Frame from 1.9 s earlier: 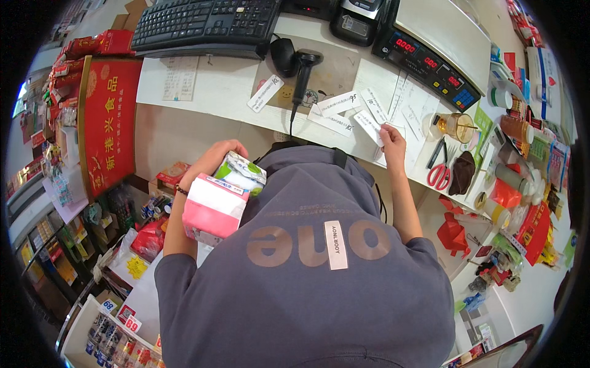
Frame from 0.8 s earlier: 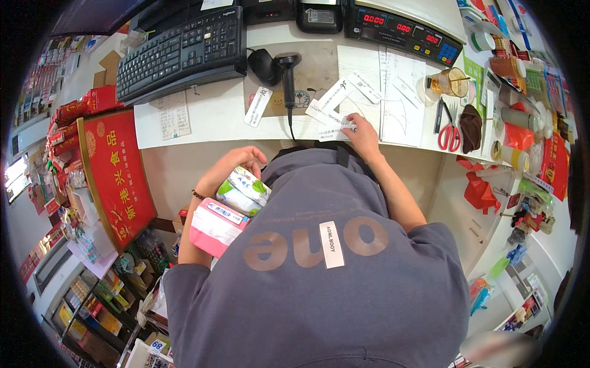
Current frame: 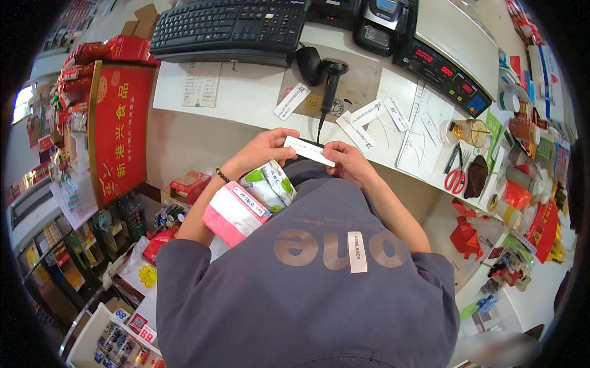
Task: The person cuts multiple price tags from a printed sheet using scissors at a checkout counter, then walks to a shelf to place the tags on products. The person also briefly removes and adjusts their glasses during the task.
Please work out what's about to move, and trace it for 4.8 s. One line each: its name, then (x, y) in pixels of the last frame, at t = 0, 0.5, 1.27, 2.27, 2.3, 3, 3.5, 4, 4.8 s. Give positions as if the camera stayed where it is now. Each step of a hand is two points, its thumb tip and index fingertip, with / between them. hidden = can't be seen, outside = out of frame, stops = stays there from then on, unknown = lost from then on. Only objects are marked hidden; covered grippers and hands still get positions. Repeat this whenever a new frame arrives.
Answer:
white price tag marked 9.5: (309, 151) (284, 164) (216, 197) hidden hidden hidden hidden hidden hidden
white price tag marked 10: (292, 101) (292, 101) (258, 112) (115, 153) (113, 149) (105, 74) (116, 25) outside (102, 31)
green and white sanitary pad pack: (268, 185) (264, 210) (227, 238) (120, 180) (117, 176) (98, 93) (107, 41) (119, 10) (104, 29)
pink sanitary pad pack: (235, 213) (244, 246) (227, 269) (118, 205) (114, 201) (90, 108) (97, 54) (111, 21) (99, 33)
left hand: (295, 152)/(299, 136) (273, 175)/(272, 159) (216, 211)/(211, 196) (114, 162)/(117, 155) (112, 158)/(115, 151) (102, 77)/(109, 71) (113, 27)/(120, 24) (122, 1)/outside (103, 29)/(105, 28)
right hand: (325, 149)/(326, 149) (308, 128)/(307, 117) (263, 109)/(258, 103) (117, 151)/(119, 147) (116, 148)/(117, 143) (104, 78)/(110, 70) (119, 25)/(123, 20) outside (104, 26)/(105, 28)

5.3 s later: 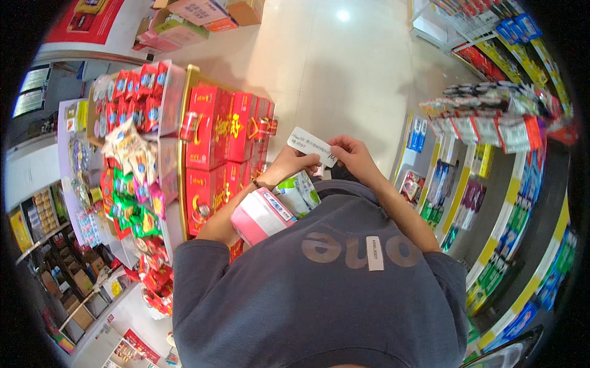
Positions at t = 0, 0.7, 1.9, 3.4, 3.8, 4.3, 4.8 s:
white price tag marked 10: (313, 147) outside hidden hidden hidden hidden hidden
green and white sanitary pad pack: (297, 193) outside hidden hidden hidden hidden hidden
pink sanitary pad pack: (262, 216) outside hidden hidden hidden hidden hidden
left hand: (318, 157)/(320, 155) outside unknown
right hand: (333, 147)/(328, 145) outside unknown

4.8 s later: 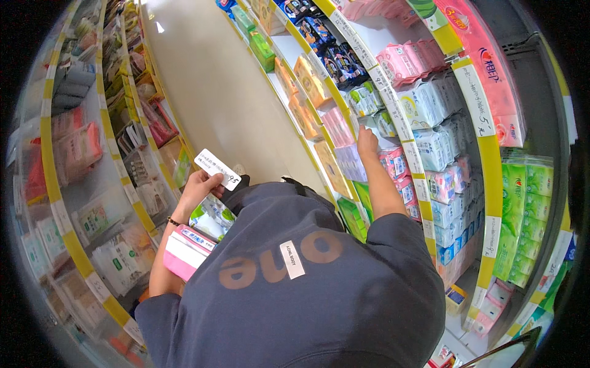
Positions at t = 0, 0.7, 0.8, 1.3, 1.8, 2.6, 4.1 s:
white price tag marked 9.5: (218, 169) (196, 151) (194, 149) (214, 128) (273, 105) (365, 96) (280, 113)
white price tag marked 10: (355, 124) (359, 114) (361, 113) (397, 118) stops
green and white sanitary pad pack: (213, 217) (179, 202) (177, 200) (185, 184) (242, 144) (387, 173) (306, 175)
pink sanitary pad pack: (188, 253) (146, 236) (143, 234) (135, 214) (172, 156) (207, 166) (177, 212)
left hand: (221, 174)/(221, 180) (196, 156)/(198, 162) (196, 154)/(198, 160) (214, 132)/(217, 139) (274, 110)/(269, 115) (367, 104)/(363, 107) (291, 122)/(294, 134)
right hand: (361, 132)/(362, 131) (361, 128)/(361, 128) (363, 127)/(362, 127) (306, 124)/(306, 121) (221, 134)/(255, 121) (414, 183)/(397, 178) (345, 156)/(348, 144)

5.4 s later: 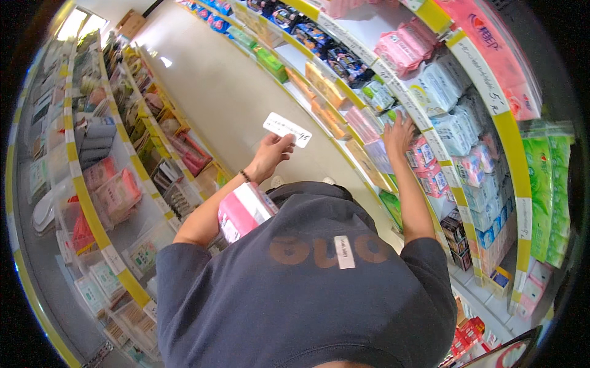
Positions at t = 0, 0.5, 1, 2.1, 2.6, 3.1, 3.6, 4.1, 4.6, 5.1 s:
white price tag marked 9.5: (288, 130) (296, 127) (308, 124) (376, 183) (383, 209) (390, 209) (403, 218) (434, 186) (430, 192) (433, 188)
pink sanitary pad pack: (246, 212) (244, 202) (308, 169) (398, 210) (446, 206) (451, 210) stops
left hand: (291, 136)/(291, 138) (304, 131)/(301, 133) (315, 127)/(317, 136) (365, 177)/(366, 175) (368, 201)/(367, 202) (375, 202)/(373, 204) (371, 223)/(368, 220) (346, 200)/(344, 200) stops
right hand: (383, 126)/(394, 113) (260, 210)/(249, 171) (330, 159)/(311, 166) (403, 206)/(406, 198) (440, 208)/(451, 198) (429, 202)/(438, 194) (397, 209)/(398, 204) (423, 178)/(424, 178) (423, 189)/(423, 188) (424, 181)/(425, 181)

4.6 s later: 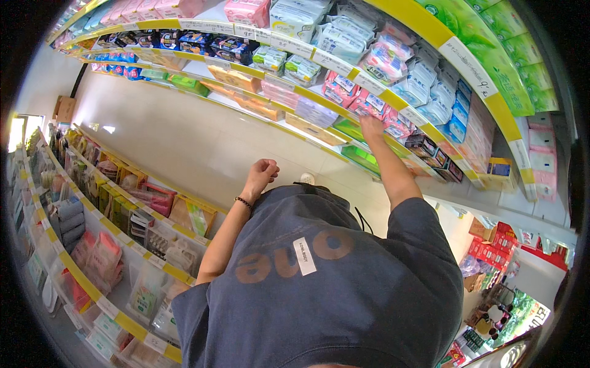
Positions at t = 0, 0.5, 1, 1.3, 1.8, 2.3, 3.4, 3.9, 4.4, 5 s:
white price tag marked 9.5: (365, 120) (363, 114) (357, 111) (356, 112) (351, 109) (362, 121) (357, 122) stops
left hand: (275, 163)/(276, 165) (278, 164)/(278, 165) (274, 162)/(276, 162) (273, 161)/(274, 163) (271, 163)/(271, 165) (267, 163)/(269, 166) (283, 166)/(282, 165) (287, 171)/(287, 171) (301, 135)/(304, 121) (335, 97)/(338, 66)
right hand: (364, 122)/(363, 121) (359, 114)/(360, 113) (353, 109)/(353, 109) (351, 109)/(353, 108) (348, 108)/(348, 106) (359, 122)/(360, 122) (306, 181)/(308, 178) (280, 191)/(284, 188) (293, 204)/(295, 201) (314, 218)/(317, 216)

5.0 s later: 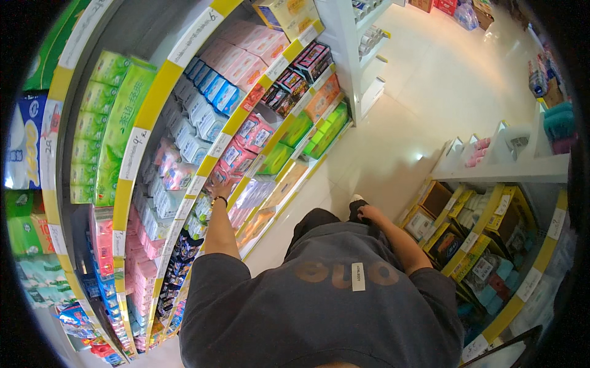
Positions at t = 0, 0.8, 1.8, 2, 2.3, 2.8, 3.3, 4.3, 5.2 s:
dark-framed eyeglasses: hidden hidden hidden hidden hidden hidden hidden (542, 213) (343, 205)
left hand: (235, 181)/(210, 173) (306, 226)/(307, 222) (304, 248)/(307, 244) (307, 248)/(310, 244) (313, 248)/(316, 243) (320, 245)/(320, 240) (326, 242)/(324, 238) (331, 234)/(323, 231) (330, 204)/(330, 208)
right hand: (356, 217)/(357, 211) (340, 237)/(350, 231) (337, 250)/(351, 248) (339, 249)/(353, 249) (345, 250)/(356, 250) (364, 251)/(367, 255) (368, 250)/(369, 251) (543, 215)/(557, 191) (371, 202)/(369, 213)

